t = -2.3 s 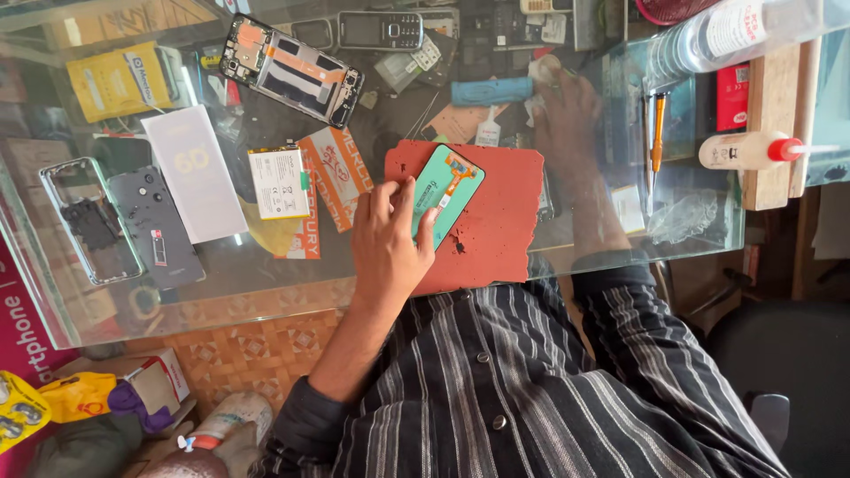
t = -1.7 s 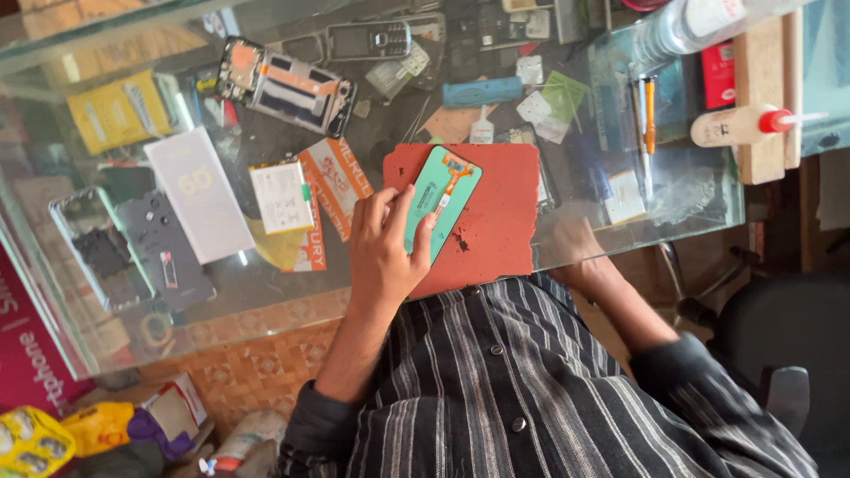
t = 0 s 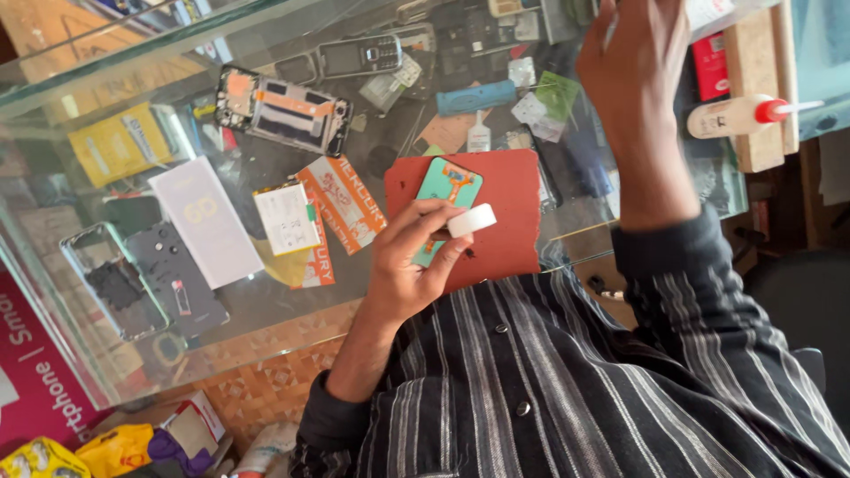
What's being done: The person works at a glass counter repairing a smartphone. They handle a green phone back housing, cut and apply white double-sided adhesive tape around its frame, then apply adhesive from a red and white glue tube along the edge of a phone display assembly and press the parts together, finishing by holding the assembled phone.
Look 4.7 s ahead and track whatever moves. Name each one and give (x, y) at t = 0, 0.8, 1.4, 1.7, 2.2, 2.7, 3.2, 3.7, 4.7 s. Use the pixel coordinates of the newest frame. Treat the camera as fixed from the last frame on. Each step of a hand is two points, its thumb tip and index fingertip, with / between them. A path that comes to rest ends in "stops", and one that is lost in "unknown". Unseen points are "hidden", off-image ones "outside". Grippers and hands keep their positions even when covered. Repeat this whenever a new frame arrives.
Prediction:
white tape roll: (471, 220) (490, 246) (479, 228) (477, 234) (478, 239) (474, 241) (481, 245) (484, 239) (476, 230)
left hand: (465, 236)/(458, 208) (494, 274)/(485, 219) (496, 266)/(477, 231) (491, 264)/(478, 234) (490, 271)/(478, 237) (485, 272)/(476, 242) (493, 286)/(480, 246) (498, 276)/(488, 238) (501, 259)/(475, 235)
right hand: (588, 37)/(590, 12) (503, 271)/(501, 232) (516, 224)/(506, 205) (511, 235)/(503, 217) (512, 244)/(509, 226) (511, 249)/(506, 237) (516, 240)/(507, 229) (523, 247)/(514, 233) (498, 237)/(510, 222)

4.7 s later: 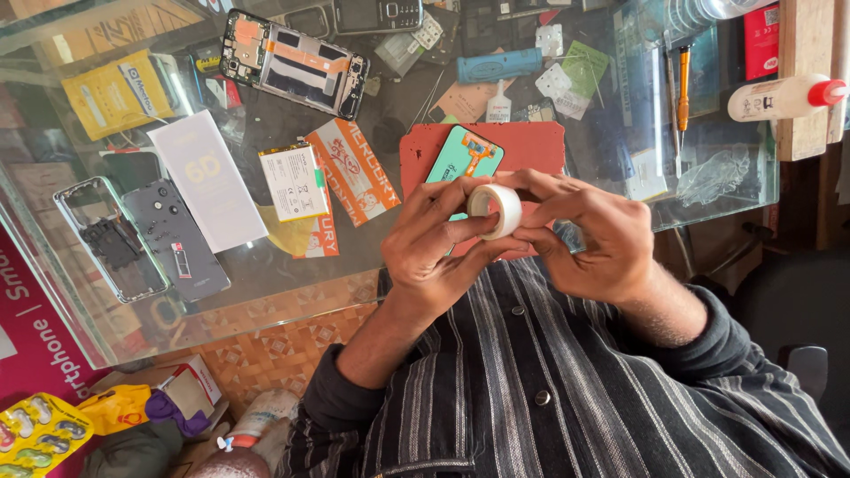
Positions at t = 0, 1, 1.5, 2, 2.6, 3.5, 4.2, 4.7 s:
white tape roll: (494, 211) (525, 207) (541, 216) (577, 244) (585, 247) stops
thin metal blade tool: (673, 114) (673, 114) (673, 114) (673, 114) (673, 114) (673, 114) (666, 128) (695, 118)
left hand: (516, 244)/(493, 216) (539, 238)/(522, 210) (553, 251)/(541, 220) (571, 254)/(578, 240) (573, 261)/(594, 239) (572, 259)/(586, 240) (596, 270)/(579, 237) (601, 264)/(583, 236)
right hand: (517, 220)/(532, 206) (548, 219)/(564, 202) (564, 226)/(578, 217) (639, 215)/(640, 222) (637, 221)/(646, 238) (599, 231)/(587, 239) (662, 155)/(676, 158) (667, 138)/(671, 168)

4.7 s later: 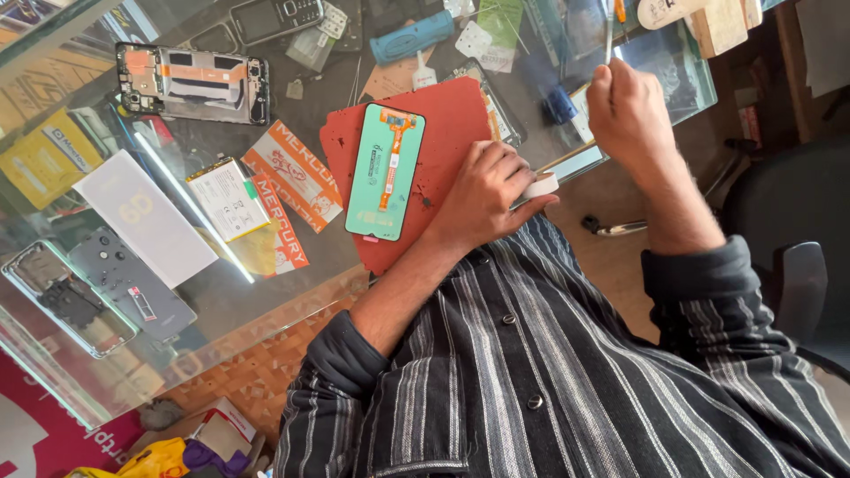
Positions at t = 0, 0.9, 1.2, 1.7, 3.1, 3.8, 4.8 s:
white tape roll: (539, 186) (536, 188) (536, 188) (535, 188) (484, 203) (490, 197) (496, 195)
thin metal blade tool: (610, 33) (614, 216) (606, 219) (602, 224) (624, 220) (607, 221) (590, 201)
left hand: (554, 201)/(532, 179) (547, 205)/(542, 179) (547, 203)/(542, 178) (549, 203)/(541, 180) (510, 197)/(488, 208) (515, 193)/(489, 196) (504, 189)/(489, 203)
right hand: (589, 61)/(601, 90) (576, 186)/(577, 175) (567, 187)/(569, 175) (566, 188)/(568, 178) (594, 183)/(594, 170) (580, 190)/(578, 174) (586, 184)/(571, 161)

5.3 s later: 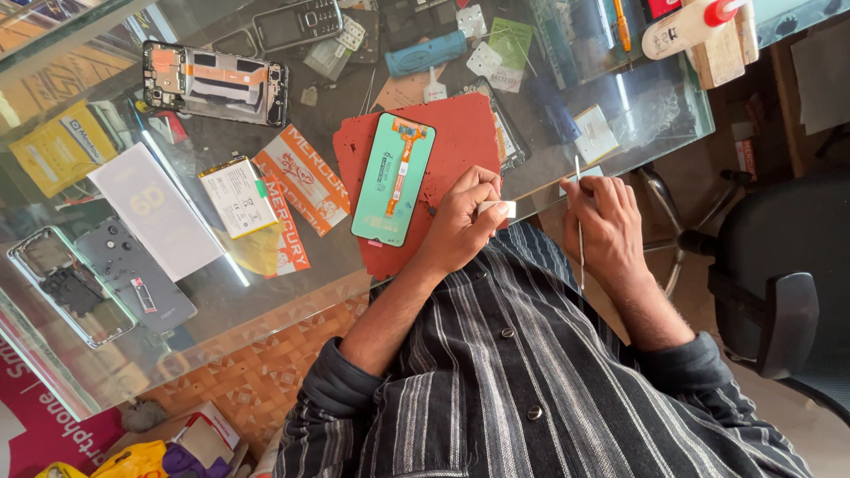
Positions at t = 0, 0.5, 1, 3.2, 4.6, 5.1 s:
white tape roll: (497, 211) (491, 214) (490, 214) (555, 172) (457, 64) (457, 64)
thin metal blade tool: (580, 226) (601, 240) (600, 246) hidden hidden hidden
left hand: (505, 205)/(494, 222) (511, 204)/(491, 221) (508, 205)/(516, 203) (562, 170)/(573, 162) (512, 223)/(502, 222) (515, 254)/(484, 249)
right hand: (576, 206)/(564, 180) (583, 215)/(581, 196) (582, 214)/(584, 203) (620, 111)/(628, 27) (577, 233)/(565, 190) (598, 191)/(604, 174)

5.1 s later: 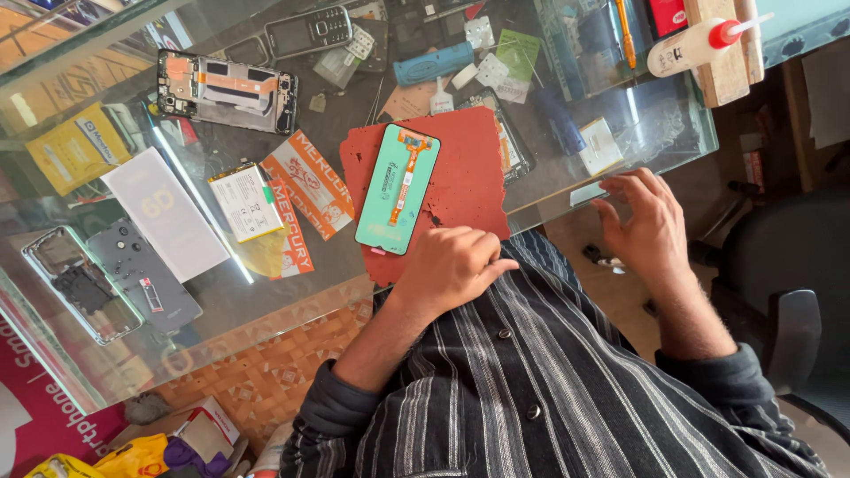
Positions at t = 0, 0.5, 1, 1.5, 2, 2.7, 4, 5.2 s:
green-backed phone display assembly: (397, 189) (398, 185) (400, 187) (409, 188) (444, 249) (442, 244) (454, 248) (455, 248)
strip of white double-sided tape: (587, 193) (587, 193) (581, 194) (528, 151) (438, 157) (435, 201) (437, 179) (451, 174)
left hand: (514, 266)/(483, 260) (446, 183)/(362, 135) (434, 169)/(380, 136) (445, 167)/(401, 118) (451, 196)/(450, 172) (434, 186)/(434, 188) (431, 186)/(435, 186) (432, 184)/(436, 176)
right hand: (599, 205)/(605, 189) (601, 202)/(608, 184) (605, 196)/(609, 191) (541, 165)/(552, 156) (485, 170)/(469, 154) (470, 204)/(469, 144) (477, 179)/(483, 176) (500, 167)/(500, 164)

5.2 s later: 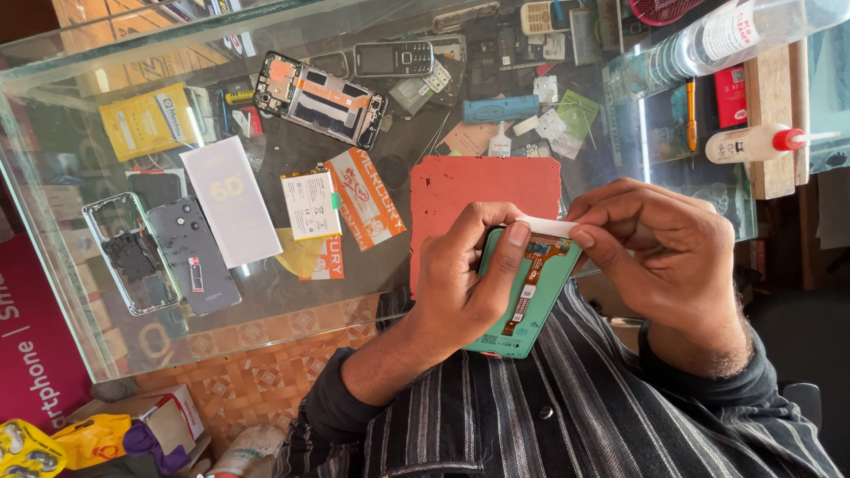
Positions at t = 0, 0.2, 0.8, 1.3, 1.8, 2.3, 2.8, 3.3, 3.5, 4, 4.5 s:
strip of white double-sided tape: (546, 227) (547, 226) (555, 227) (542, 223) (544, 226) (543, 230) (549, 233) (536, 233) (536, 236) (526, 242) (533, 254)
right hand: (582, 227)/(581, 224) (582, 229)/(583, 230) (580, 232)/(591, 230) (569, 236)/(582, 234) (570, 239)/(585, 235) (570, 242)/(580, 234) (590, 240)/(573, 230) (571, 242)/(569, 236) (572, 247)/(570, 240) (555, 257)/(558, 243) (556, 262)/(550, 253)

